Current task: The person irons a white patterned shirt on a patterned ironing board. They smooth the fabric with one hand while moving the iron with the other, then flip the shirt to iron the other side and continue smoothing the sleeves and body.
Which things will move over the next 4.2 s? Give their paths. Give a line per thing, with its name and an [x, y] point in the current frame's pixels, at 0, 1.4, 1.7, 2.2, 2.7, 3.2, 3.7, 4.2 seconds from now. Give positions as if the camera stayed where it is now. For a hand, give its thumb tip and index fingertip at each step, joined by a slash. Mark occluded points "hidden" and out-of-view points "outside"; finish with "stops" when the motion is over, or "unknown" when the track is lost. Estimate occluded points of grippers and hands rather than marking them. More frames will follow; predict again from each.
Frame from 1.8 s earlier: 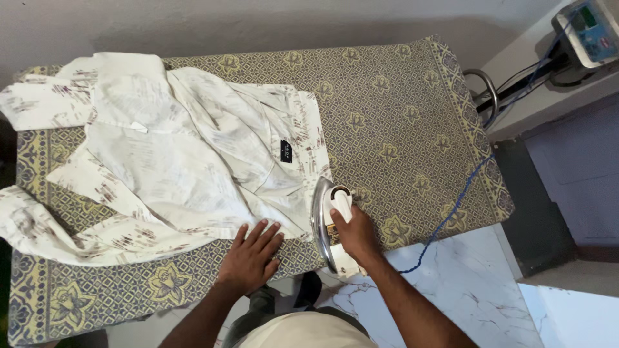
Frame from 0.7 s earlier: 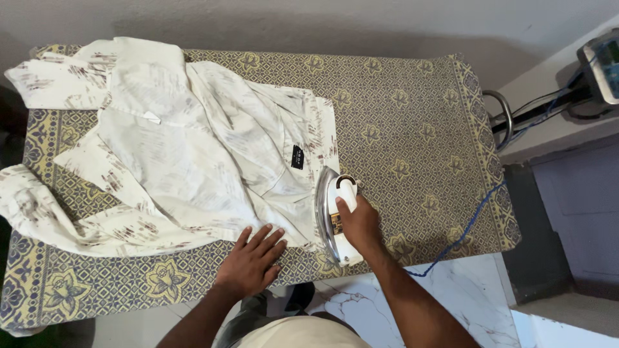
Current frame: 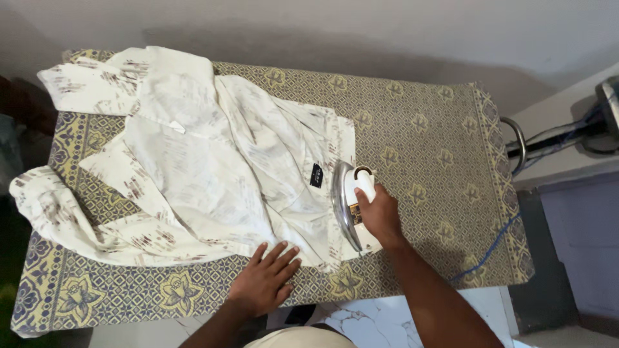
white and chrome iron: [355, 208] [358, 150] [359, 184] [359, 231] [364, 247] [363, 219] [363, 176] [355, 147]
left hand: [291, 288]/[297, 259] [297, 283]/[302, 254] [296, 283]/[301, 256] [294, 282]/[300, 255] [293, 282]/[299, 254] [294, 279]/[299, 252] [294, 277]/[298, 247] [291, 276]/[296, 244]
right hand: [357, 190]/[370, 192] [351, 131]/[355, 138] [354, 166]/[358, 176] [355, 217]/[357, 227] [357, 240]/[364, 252] [357, 205]/[360, 213] [358, 157]/[363, 168] [351, 126]/[361, 134]

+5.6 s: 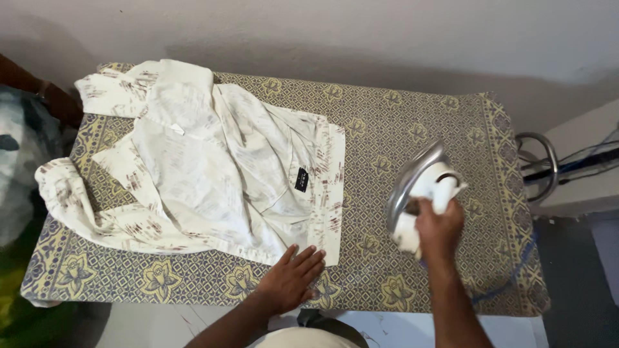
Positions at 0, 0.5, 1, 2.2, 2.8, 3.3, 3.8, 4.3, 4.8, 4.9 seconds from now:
white and chrome iron: [424, 197] [440, 187] [431, 211] [421, 193] stops
white patterned shirt: [203, 166] [203, 166] [186, 160] [169, 145] outside [68, 202] [145, 178] [151, 169] [151, 179] [151, 179]
left hand: [317, 295]/[323, 261] [285, 288]/[293, 255] [292, 218]/[293, 213] [218, 109]/[221, 98] outside [240, 258]/[238, 257] [265, 255]/[259, 255] [282, 249]/[278, 244] [265, 264]/[262, 259] [262, 268]/[261, 261]
right hand: [423, 201]/[429, 200] [428, 204]/[435, 203] [405, 244]/[420, 246] [296, 225]/[308, 201] outside [260, 98]/[259, 96] [251, 118]/[257, 109] [286, 88]/[286, 88] [262, 145]/[275, 123] [258, 141]/[266, 118]

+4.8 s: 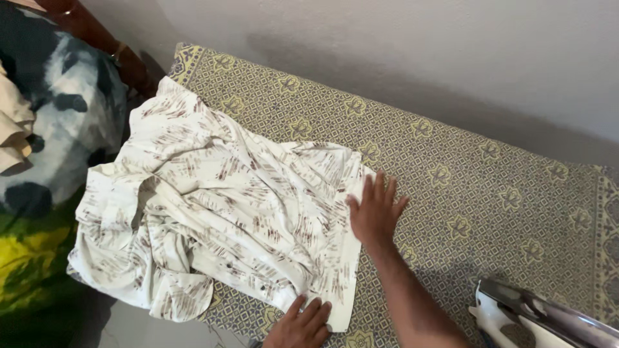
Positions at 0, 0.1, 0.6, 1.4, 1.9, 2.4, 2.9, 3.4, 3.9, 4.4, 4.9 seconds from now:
white and chrome iron: [537, 317] [537, 317] [537, 317] [537, 317] [537, 317] [537, 317] [537, 317] [493, 332] [371, 319] stops
white patterned shirt: [224, 211] [224, 211] [221, 211] [239, 208] [232, 215] stops
left hand: [323, 337]/[321, 329] [319, 339]/[318, 329] [303, 344]/[302, 334] [323, 344]/[323, 333] outside/[311, 340] outside/[314, 327] outside/[328, 347] outside outside/[319, 346] outside outside
right hand: [348, 199]/[367, 176] [344, 194]/[359, 170] [352, 176]/[359, 157] [389, 159]/[394, 152] [352, 182]/[379, 156] [317, 322]/[342, 287] outside [509, 325]/[511, 322] [380, 311]/[379, 317] [376, 316]/[376, 320] [371, 311]/[371, 319]

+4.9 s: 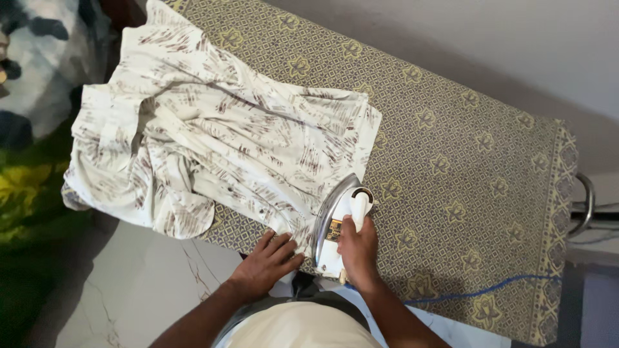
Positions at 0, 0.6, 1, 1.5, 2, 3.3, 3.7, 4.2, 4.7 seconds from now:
white and chrome iron: [341, 226] [350, 238] [343, 243] [341, 229] [338, 225] [349, 184] [353, 171] [359, 152] [366, 133]
left hand: [278, 272]/[303, 254] [281, 274]/[302, 258] [273, 278]/[299, 258] [272, 280]/[297, 260] [273, 274]/[285, 247] [275, 270]/[290, 241] [307, 273]/[312, 237] [310, 272]/[316, 235] [306, 266]/[316, 233]
right hand: [346, 217]/[345, 225] [355, 227]/[355, 233] [348, 231]/[350, 240] [345, 213]/[347, 223] [343, 208]/[343, 217] [354, 166]/[362, 169] [357, 152]/[365, 154] [362, 133]/[371, 137] [372, 111]/[384, 113]

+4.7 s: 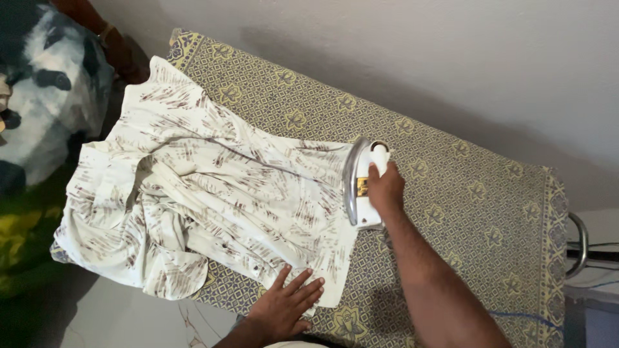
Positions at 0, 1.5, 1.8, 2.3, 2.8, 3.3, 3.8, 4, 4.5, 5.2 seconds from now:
white and chrome iron: [367, 184] [368, 199] [358, 243] [369, 215] [384, 187] [372, 216] [371, 202] [371, 195] [358, 264] [358, 311]
left hand: [311, 328]/[320, 290] [314, 319]/[317, 288] [314, 317]/[310, 290] [311, 310]/[310, 291] [313, 309]/[313, 292] [310, 311]/[310, 292] [310, 316]/[311, 298] [309, 317]/[311, 298] [302, 316]/[309, 296] [300, 320]/[303, 296]
right hand: [372, 164]/[383, 165] [372, 183]/[373, 190] [363, 229]/[364, 235] [374, 199]/[374, 204] [388, 170]/[390, 175] [374, 200]/[376, 206] [372, 185]/[375, 190] [374, 176]/[375, 182] [360, 250]/[360, 255] [357, 297]/[359, 307]

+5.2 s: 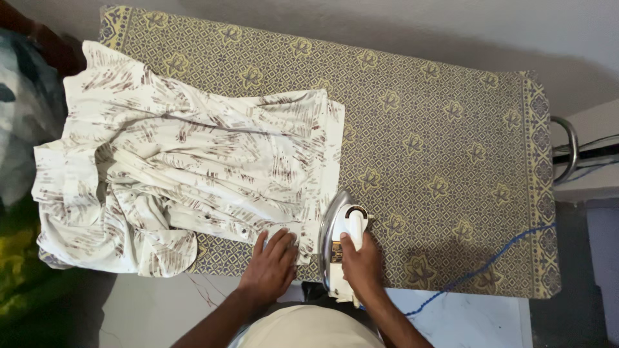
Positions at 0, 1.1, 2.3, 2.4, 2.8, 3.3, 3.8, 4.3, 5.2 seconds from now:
white and chrome iron: [344, 247] [471, 165] [464, 211] stops
white patterned shirt: [186, 169] [186, 169] [186, 169] [186, 169] [186, 169] [184, 176] [181, 179] [177, 177] [175, 177]
left hand: [295, 269]/[294, 248] [294, 291]/[308, 259] [297, 284]/[305, 263] [296, 284]/[305, 263] [294, 286]/[304, 264] [294, 284]/[305, 263] [294, 261]/[301, 239] [306, 247]/[299, 238] [294, 242]/[286, 242]
right hand: [343, 236]/[348, 245] [464, 175]/[468, 177] [321, 265]/[328, 254] [323, 265]/[326, 256] [320, 266]/[318, 264] [318, 255]/[330, 248] [299, 266]/[300, 260] [297, 280]/[297, 275] [307, 236]/[308, 207]

